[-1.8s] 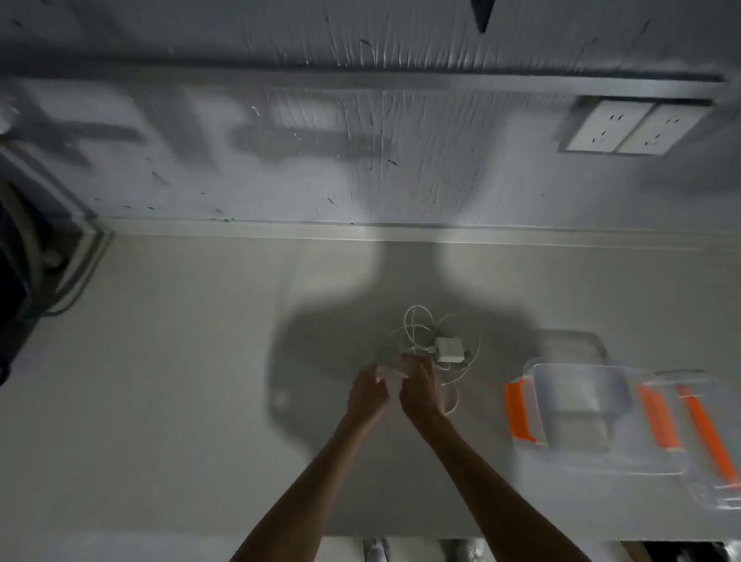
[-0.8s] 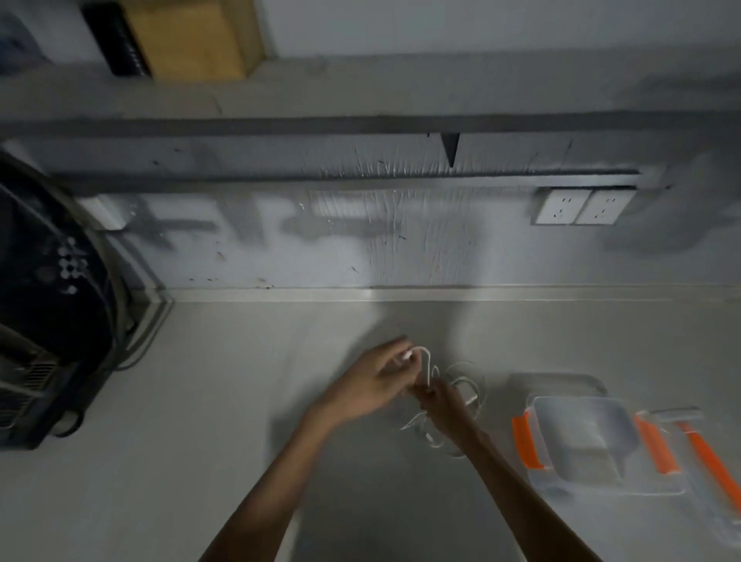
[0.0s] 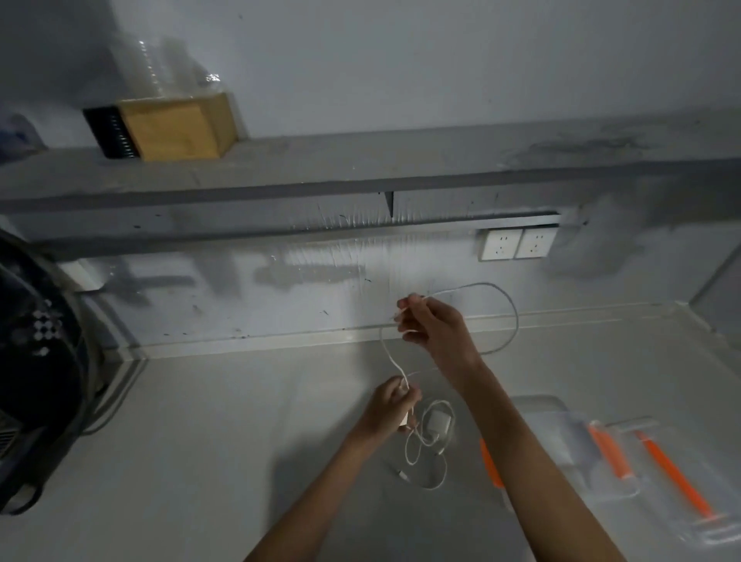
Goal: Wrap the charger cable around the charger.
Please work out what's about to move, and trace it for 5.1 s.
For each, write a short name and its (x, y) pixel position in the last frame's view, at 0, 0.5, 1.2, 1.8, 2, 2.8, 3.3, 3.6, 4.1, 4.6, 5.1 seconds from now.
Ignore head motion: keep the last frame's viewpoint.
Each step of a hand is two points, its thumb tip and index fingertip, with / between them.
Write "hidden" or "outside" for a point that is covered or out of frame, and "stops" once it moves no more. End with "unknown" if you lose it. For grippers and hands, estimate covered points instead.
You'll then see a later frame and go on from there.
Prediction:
small white charger with cable: (403, 408) (392, 347) (384, 407) (373, 432) (389, 407) (647, 358) (631, 264) (592, 252) (656, 244) (575, 237) (541, 179)
left hand: (417, 393)/(414, 402) (403, 313)/(405, 331) (396, 390)/(403, 388) (399, 430)/(393, 428) (412, 408)/(402, 402) (652, 359)/(642, 339) (649, 262)/(621, 267) (592, 257)/(570, 250) (662, 252)/(640, 229) (572, 243)/(548, 232) (694, 168)/(638, 158)
right hand: (411, 298)/(398, 310) (399, 385)/(391, 365) (411, 319)/(396, 312) (456, 356)/(427, 384) (468, 362)/(448, 383) (660, 296)/(647, 302) (641, 319)/(623, 339) (642, 389)/(632, 373) (653, 304)/(623, 277) (652, 389)/(670, 395) (607, 341)/(593, 330)

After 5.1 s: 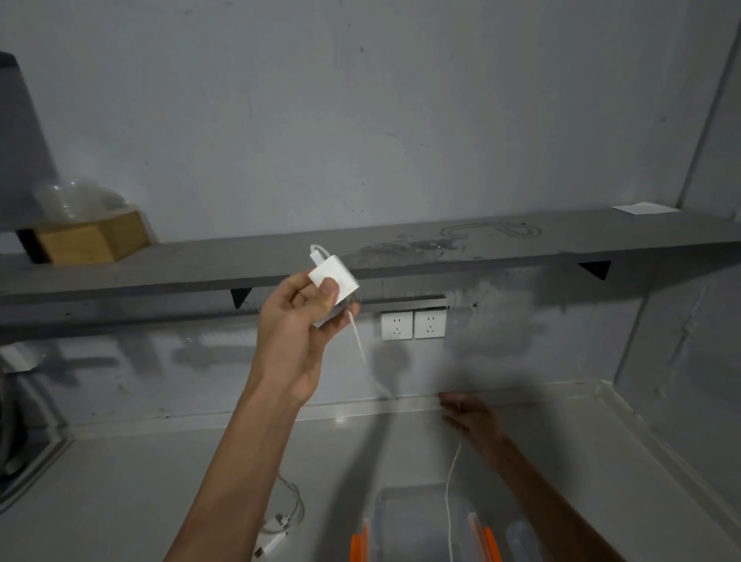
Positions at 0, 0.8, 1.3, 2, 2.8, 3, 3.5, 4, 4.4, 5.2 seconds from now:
small white charger with cable: (333, 280) (376, 339) (408, 361) (374, 347) (397, 341) (371, 324) (387, 368) (396, 364) (337, 303) (403, 372)
left hand: (336, 285)/(334, 273) (378, 345)/(373, 325) (403, 362)/(414, 335) (376, 349)/(369, 337) (395, 347)/(396, 318) (369, 328)/(367, 309) (384, 373)/(385, 359) (390, 363)/(402, 340) (334, 309)/(327, 295) (396, 375)/(406, 352)
right hand: (462, 423)/(443, 411) (412, 335)/(411, 338) (417, 311)/(417, 320) (388, 421)/(375, 415) (399, 331)/(396, 351) (388, 373)/(371, 383) (394, 337)/(393, 336) (400, 313)/(391, 314) (378, 400)/(366, 409) (406, 325)/(403, 329)

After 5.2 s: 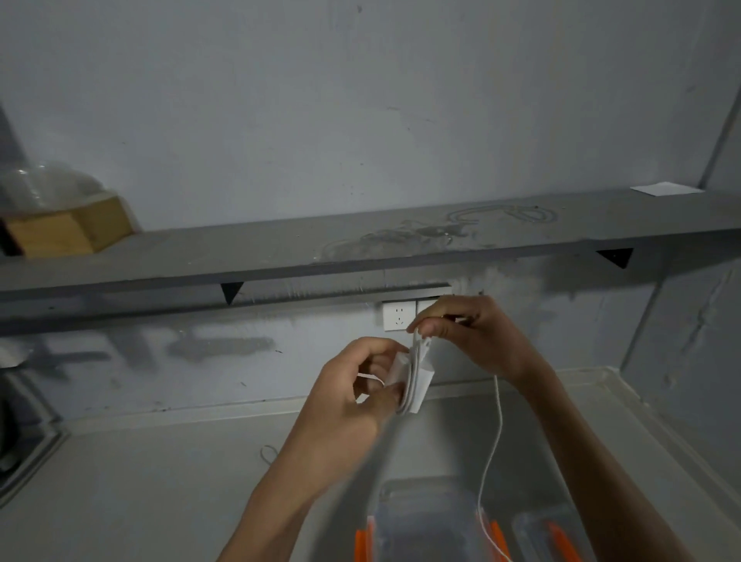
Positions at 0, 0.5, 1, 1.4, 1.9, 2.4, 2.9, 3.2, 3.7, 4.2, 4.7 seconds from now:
small white charger with cable: (412, 380) (338, 329) (431, 399) (426, 387) (364, 346) (404, 404) (398, 378) (369, 337) (387, 393) (396, 407) (349, 354)
left hand: (405, 386)/(417, 360) (334, 341)/(327, 326) (408, 409)/(430, 383) (419, 389)/(430, 367) (356, 360)/(361, 343) (387, 406)/(401, 383) (384, 381)/(402, 360) (357, 357)/(368, 336) (371, 398)/(384, 383) (382, 410)/(399, 384) (342, 378)/(347, 349)
right hand: (415, 325)/(411, 329) (368, 406)/(366, 425) (422, 331)/(419, 336) (442, 307)/(437, 308) (385, 403)/(370, 410) (423, 342)/(422, 337) (403, 339)/(401, 354) (386, 408)/(369, 417) (422, 390)/(415, 393) (408, 343)/(403, 341) (372, 433)/(352, 420)

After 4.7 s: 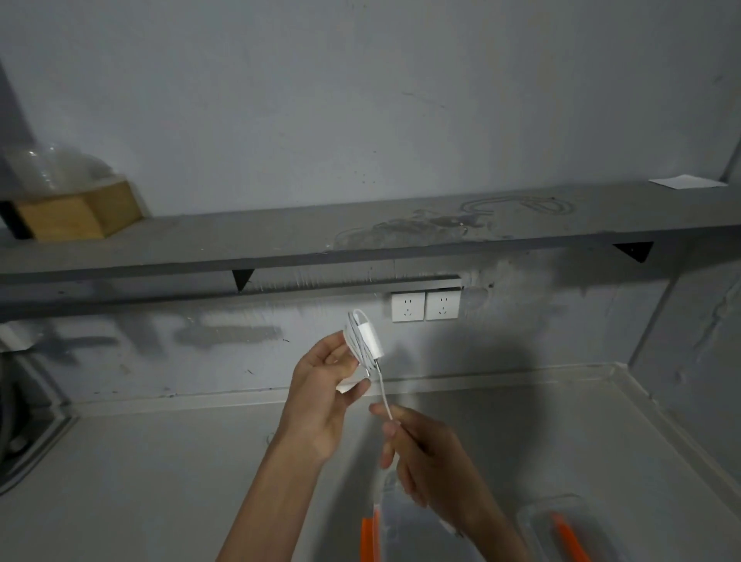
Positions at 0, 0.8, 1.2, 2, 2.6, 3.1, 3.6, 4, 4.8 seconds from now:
small white charger with cable: (365, 343) (397, 410) (335, 413) (280, 426) (415, 392) (504, 384) (520, 378) (420, 391) (307, 399)
left hand: (357, 367)/(363, 338) (396, 424)/(407, 380) (332, 428)/(348, 394) (258, 427)/(284, 393) (414, 392)/(418, 365) (490, 369)/(513, 347) (508, 364)/(535, 342) (405, 379)/(426, 355) (304, 384)/(317, 366)
right hand: (388, 422)/(368, 409) (417, 365)/(392, 362) (358, 361)/(340, 358) (314, 374)/(291, 386) (444, 340)/(421, 350) (517, 343)/(501, 339) (520, 338)/(518, 343) (434, 366)/(414, 367) (318, 390)/(313, 385)

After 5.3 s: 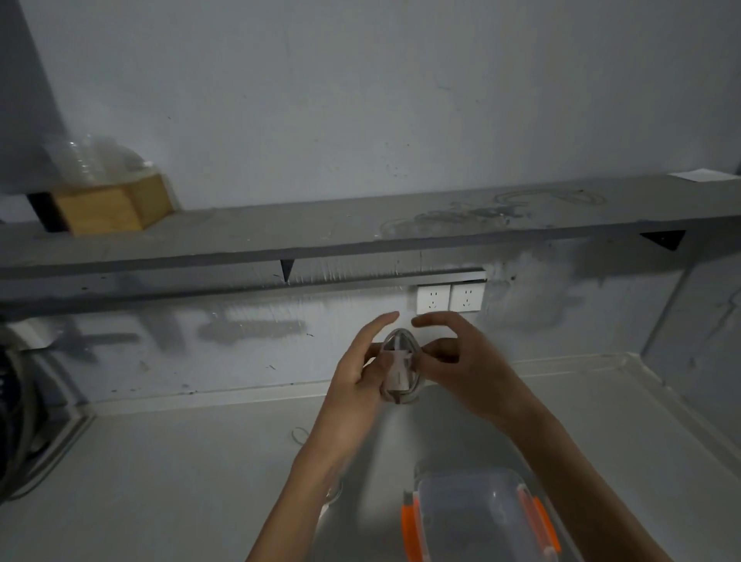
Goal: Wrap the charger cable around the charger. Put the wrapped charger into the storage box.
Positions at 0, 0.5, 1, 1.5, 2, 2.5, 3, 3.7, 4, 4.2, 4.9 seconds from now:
small white charger with cable: (399, 369) (374, 381) (376, 411) (368, 381) (387, 370) (389, 370) (387, 383) (463, 407) (504, 493) (505, 518) (445, 523)
left hand: (389, 349)/(401, 318) (365, 357)/(380, 334) (377, 394)/(383, 361) (382, 384)/(366, 351) (392, 385)/(389, 351) (403, 377)/(397, 356) (403, 382)/(397, 370) (451, 408)/(445, 395) (490, 492)/(490, 499) (494, 513)/(490, 535) (428, 543)/(410, 522)
right hand: (414, 355)/(411, 324) (394, 370)/(386, 352) (393, 343)/(385, 338) (399, 372)/(391, 355) (406, 357)/(397, 350) (415, 362)/(399, 359) (417, 372)/(404, 364) (468, 421)/(466, 395) (499, 517)/(496, 485) (504, 543)/(498, 506) (447, 532)/(449, 518)

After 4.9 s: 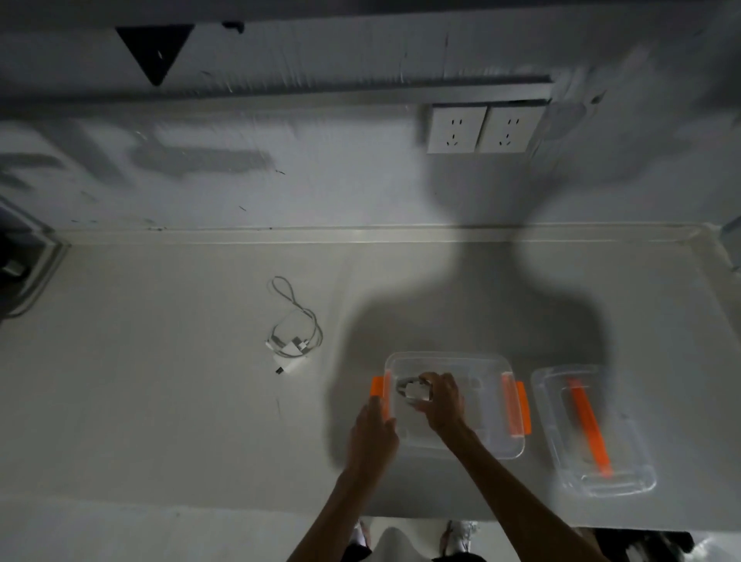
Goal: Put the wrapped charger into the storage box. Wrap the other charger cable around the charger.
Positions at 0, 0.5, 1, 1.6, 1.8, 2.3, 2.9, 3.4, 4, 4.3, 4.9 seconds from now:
larger white charger with cable: (291, 355) (291, 355) (291, 355) (302, 364) (279, 388) (215, 269) (256, 187) hidden outside outside hidden
left hand: (391, 416)/(378, 391) (392, 414)/(382, 391) (345, 395)/(348, 404) (295, 381)/(289, 352) (275, 404)/(276, 382) (179, 295)/(156, 257) unknown
right hand: (417, 397)/(422, 385) (420, 403)/(432, 392) (452, 378)/(441, 369) (302, 374)/(293, 349) (277, 393)/(281, 373) (264, 244)/(243, 269) (709, 308)/(699, 333) outside outside/(734, 398) outside unknown

